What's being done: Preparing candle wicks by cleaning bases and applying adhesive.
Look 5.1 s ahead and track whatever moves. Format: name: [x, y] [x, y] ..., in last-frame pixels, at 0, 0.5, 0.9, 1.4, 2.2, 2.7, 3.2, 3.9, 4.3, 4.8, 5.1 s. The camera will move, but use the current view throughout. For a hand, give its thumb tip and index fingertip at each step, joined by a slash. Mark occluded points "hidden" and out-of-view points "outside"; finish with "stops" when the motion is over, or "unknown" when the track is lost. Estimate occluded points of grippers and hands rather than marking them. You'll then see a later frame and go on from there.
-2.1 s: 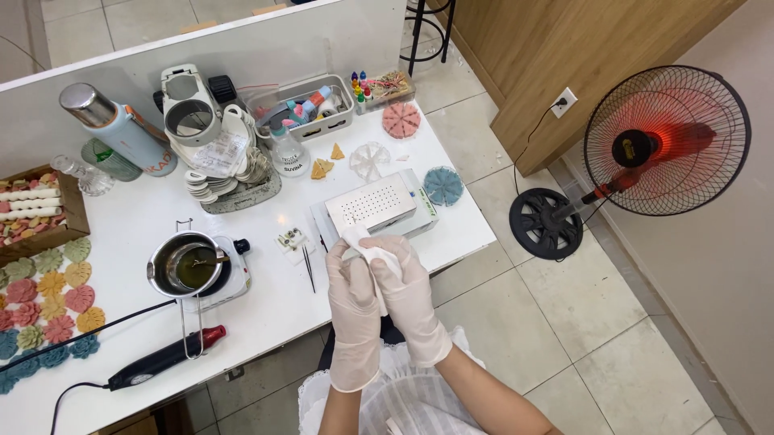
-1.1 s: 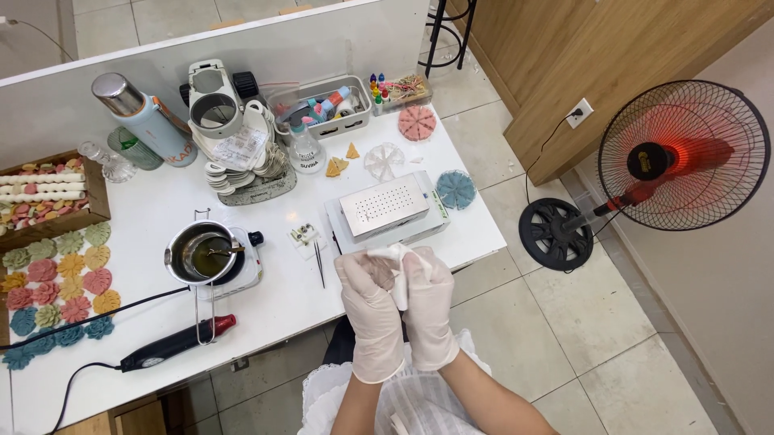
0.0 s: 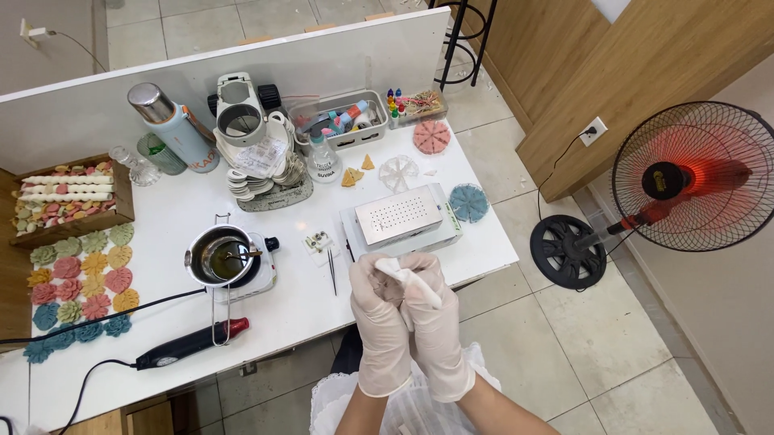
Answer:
white tissue: [409, 280] [406, 274] [408, 267] [390, 251] [409, 253] [403, 255] [406, 239] [374, 243] [373, 243] [369, 245] [366, 247]
clear triangular plastic mold: [387, 288] [394, 280] [388, 272] [388, 268] [389, 262] [389, 257] [387, 256] hidden hidden hidden hidden
left hand: [357, 266]/[389, 268] [373, 254]/[403, 256] [365, 244]/[407, 253] [354, 246]/[383, 245] [352, 239]/[392, 249] [338, 247]/[385, 239] [428, 262]/[372, 213] [334, 234]/[370, 228] [330, 233]/[370, 234] [337, 231]/[374, 230] [334, 235]/[368, 238]
right hand: [409, 280]/[401, 270] [423, 280]/[399, 261] [416, 278]/[399, 260] [392, 274]/[388, 246] [420, 252]/[408, 228] [422, 254]/[402, 231] [415, 256]/[393, 229] [375, 258]/[376, 244] [372, 258]/[372, 244] [369, 261]/[368, 246] [367, 267]/[362, 251]

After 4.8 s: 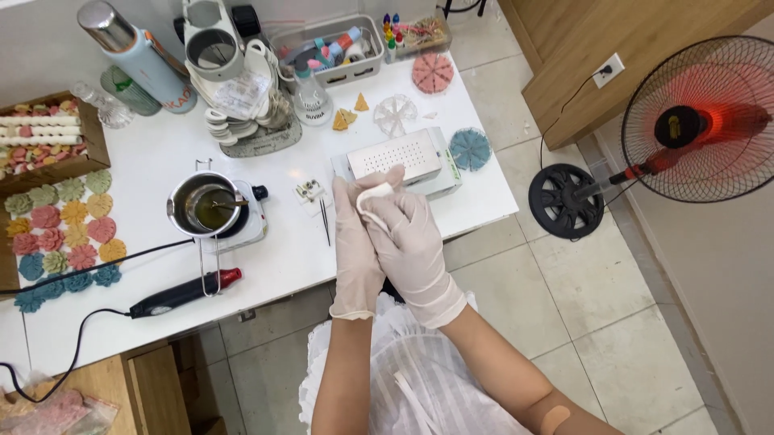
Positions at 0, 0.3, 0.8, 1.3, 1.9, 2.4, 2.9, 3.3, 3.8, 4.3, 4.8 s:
white tissue: [373, 199] [369, 201] [375, 197] [372, 195] [364, 196] [352, 212] [421, 173] [475, 156] [499, 158] [483, 166] [344, 280]
clear triangular plastic mold: hidden hidden hidden hidden hidden hidden [353, 195] [378, 181] [377, 166] [388, 172] [388, 172]
left hand: [336, 182]/[377, 181] [332, 186]/[370, 190] [331, 186]/[367, 188] [334, 184]/[370, 186] [324, 187]/[365, 192] [315, 179]/[345, 183] [319, 182]/[355, 186] [394, 181]/[370, 170] [406, 172]/[367, 170] [381, 219]/[325, 192] [301, 303]/[301, 295]
right hand: [372, 217]/[371, 200] [370, 223]/[365, 207] [377, 213]/[375, 197] [374, 213]/[372, 200] [366, 214]/[362, 202] [356, 230]/[348, 215] [415, 174]/[413, 167] [490, 146]/[481, 139] [516, 148]/[507, 141] [493, 159]/[487, 153] [337, 267]/[334, 262]

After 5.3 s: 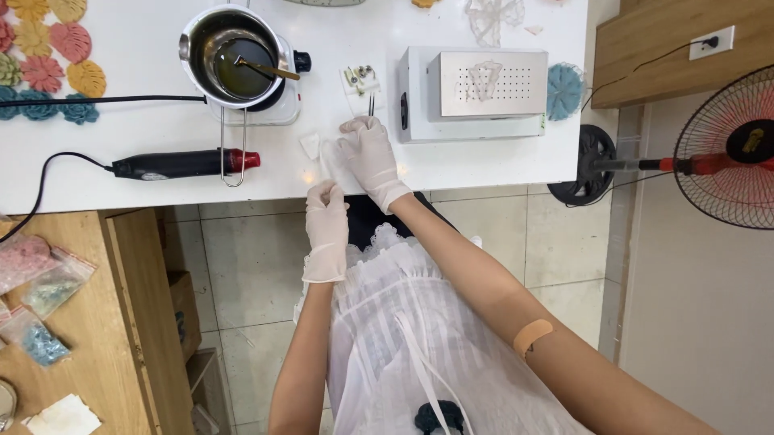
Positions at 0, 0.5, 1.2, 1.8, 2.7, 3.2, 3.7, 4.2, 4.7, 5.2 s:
candle wick with metal base: hidden hidden [365, 61] [433, 143] [465, 216] [469, 229] [471, 228] [479, 226] [488, 186] [508, 62]
left hand: [338, 190]/[336, 185] [348, 179]/[348, 178] [366, 101]/[362, 80] [435, 160]/[430, 134] [466, 233]/[459, 214] [464, 245]/[456, 221] [476, 239]/[460, 217] [472, 240]/[458, 214] [472, 216]/[446, 156] [434, 177]/[411, 134]
right hand: [343, 142]/[346, 130] [354, 52]/[358, 47] [367, 51]/[369, 50] [446, 141]/[446, 133] [461, 224]/[480, 211] [470, 236]/[486, 221] [465, 240]/[494, 224] [483, 243]/[507, 210] [510, 187]/[528, 176] [517, 67]/[524, 57]

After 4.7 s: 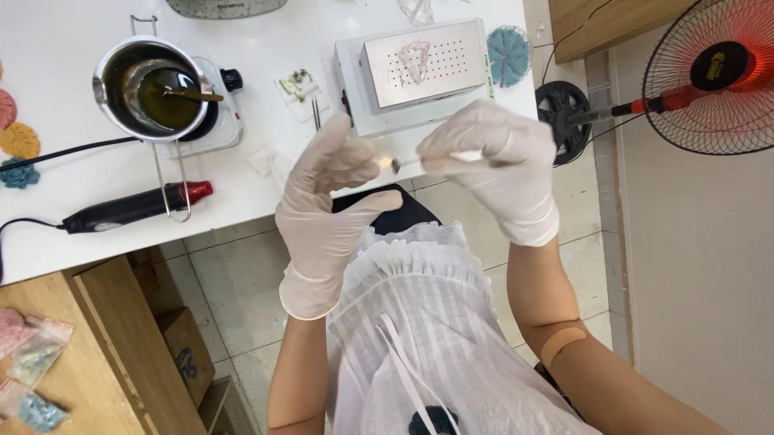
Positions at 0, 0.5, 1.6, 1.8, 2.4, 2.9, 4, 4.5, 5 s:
candle wick with metal base: [402, 163] [419, 30] [415, 31] [415, 31] [415, 33] [417, 116] [433, 193] [433, 190] [427, 182]
left hand: [397, 197]/[354, 142] [363, 164]/[331, 126] [363, 163]/[333, 126] [362, 164]/[332, 126] [361, 168]/[333, 131] [415, 148]/[380, 83] [435, 207]/[417, 177] [431, 205]/[413, 170] [421, 198]/[408, 165]
right hand: [424, 159]/[437, 145] [430, 33]/[433, 21] [425, 40]/[425, 20] [425, 40]/[429, 17] [420, 27]/[423, 13] [419, 113]/[442, 93] [421, 209]/[450, 177] [432, 207]/[457, 165] [431, 196]/[451, 167]

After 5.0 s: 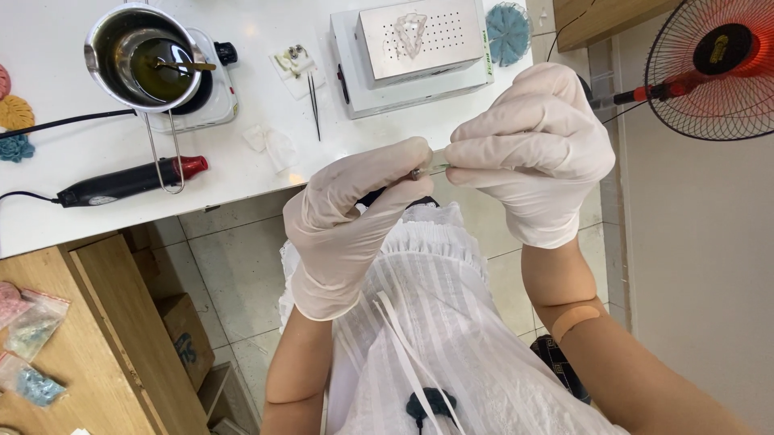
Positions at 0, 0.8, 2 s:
candle wick with metal base: [428, 170] [418, 26] [404, 25]
left hand: [422, 187]/[409, 155] [361, 174]/[322, 129] [248, 117]/[201, 87]
right hand: [432, 184]/[451, 156] [429, 25]/[437, 13] [427, 74]/[435, 56]

